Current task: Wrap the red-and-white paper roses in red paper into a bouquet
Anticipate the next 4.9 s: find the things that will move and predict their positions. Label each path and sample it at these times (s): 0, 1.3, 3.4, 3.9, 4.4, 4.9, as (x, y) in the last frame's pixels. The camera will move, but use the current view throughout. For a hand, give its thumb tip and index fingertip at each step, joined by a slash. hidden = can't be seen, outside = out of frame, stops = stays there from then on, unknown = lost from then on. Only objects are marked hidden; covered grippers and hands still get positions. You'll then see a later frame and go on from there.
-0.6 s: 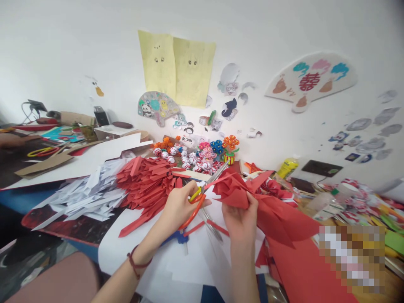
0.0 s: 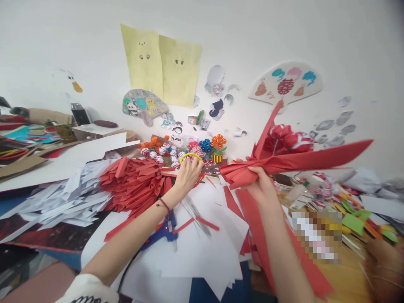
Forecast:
paper rose bouquet in red wrapping: (271, 156) (233, 163) (233, 159) (232, 168) (232, 158) (231, 159)
scissors with yellow and red handles: (197, 167) (196, 180) stops
left hand: (197, 168)/(199, 163) (220, 188)/(218, 179) unknown

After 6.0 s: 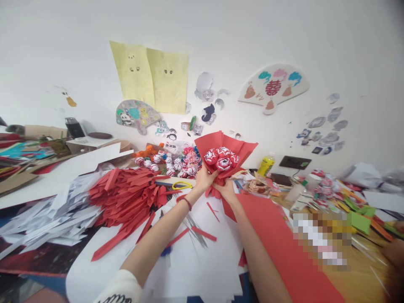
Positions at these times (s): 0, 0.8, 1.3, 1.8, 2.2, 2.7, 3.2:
paper rose bouquet in red wrapping: (222, 160) (230, 164) (235, 165) (252, 167) (248, 165) (242, 161) (237, 160)
left hand: (220, 170)/(211, 163) (224, 172)/(220, 170) (226, 173)/(223, 174) (217, 198)/(208, 201) (209, 199)/(206, 205) (209, 207)/(212, 208) (211, 225)/(216, 211)
right hand: (212, 182)/(215, 178) (215, 186)/(215, 178) (219, 184)/(219, 177) (229, 178)/(226, 180) (226, 172)/(226, 172) (225, 169)/(223, 172) (221, 170)/(220, 174)

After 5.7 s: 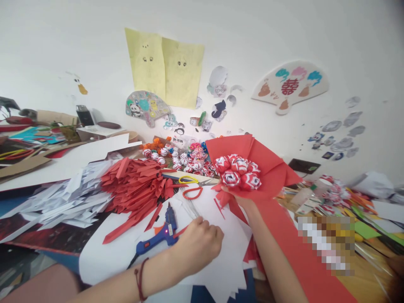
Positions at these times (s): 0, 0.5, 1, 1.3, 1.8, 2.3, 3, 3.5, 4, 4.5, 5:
paper rose bouquet in red wrapping: hidden (245, 150) (246, 153) (246, 154) (245, 154) (248, 158) (252, 163) (225, 160) (223, 161) (226, 161) (246, 173)
left hand: (213, 234)/(213, 239) (221, 201)/(216, 199) (225, 190)/(213, 200) (222, 185)/(210, 202) (223, 186)/(211, 204) (220, 200)/(218, 207) (224, 191)/(220, 175) (222, 184)/(219, 181) (221, 181)/(216, 181) (221, 183)/(215, 184) (217, 204)/(220, 191)

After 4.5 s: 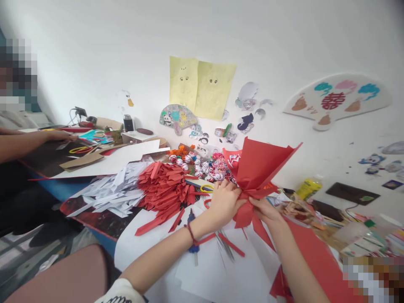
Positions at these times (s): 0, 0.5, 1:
paper rose bouquet in red wrapping: (254, 175) (279, 191) (278, 180)
left hand: (248, 198)/(240, 197) (244, 220)/(248, 206) (232, 200)/(234, 184)

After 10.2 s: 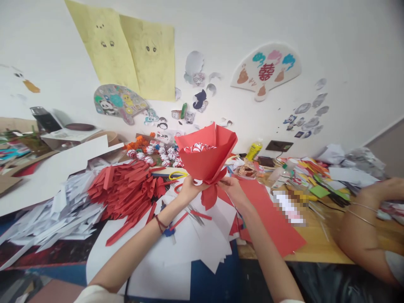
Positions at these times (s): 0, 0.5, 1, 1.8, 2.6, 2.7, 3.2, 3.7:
paper rose bouquet in red wrapping: (206, 160) (210, 161) (212, 166) (219, 164) (219, 164) (219, 163) (216, 161) (216, 162)
left hand: (212, 183)/(208, 174) (209, 184)/(206, 179) (210, 186)/(211, 182) (207, 184)/(207, 175) (211, 182)/(208, 177) (211, 182)/(208, 177) (210, 181)/(204, 178) (210, 179)/(202, 179)
right hand: (215, 182)/(212, 181) (219, 184)/(218, 189) (219, 188)/(216, 190) (214, 185)/(215, 185) (215, 183)/(215, 183) stops

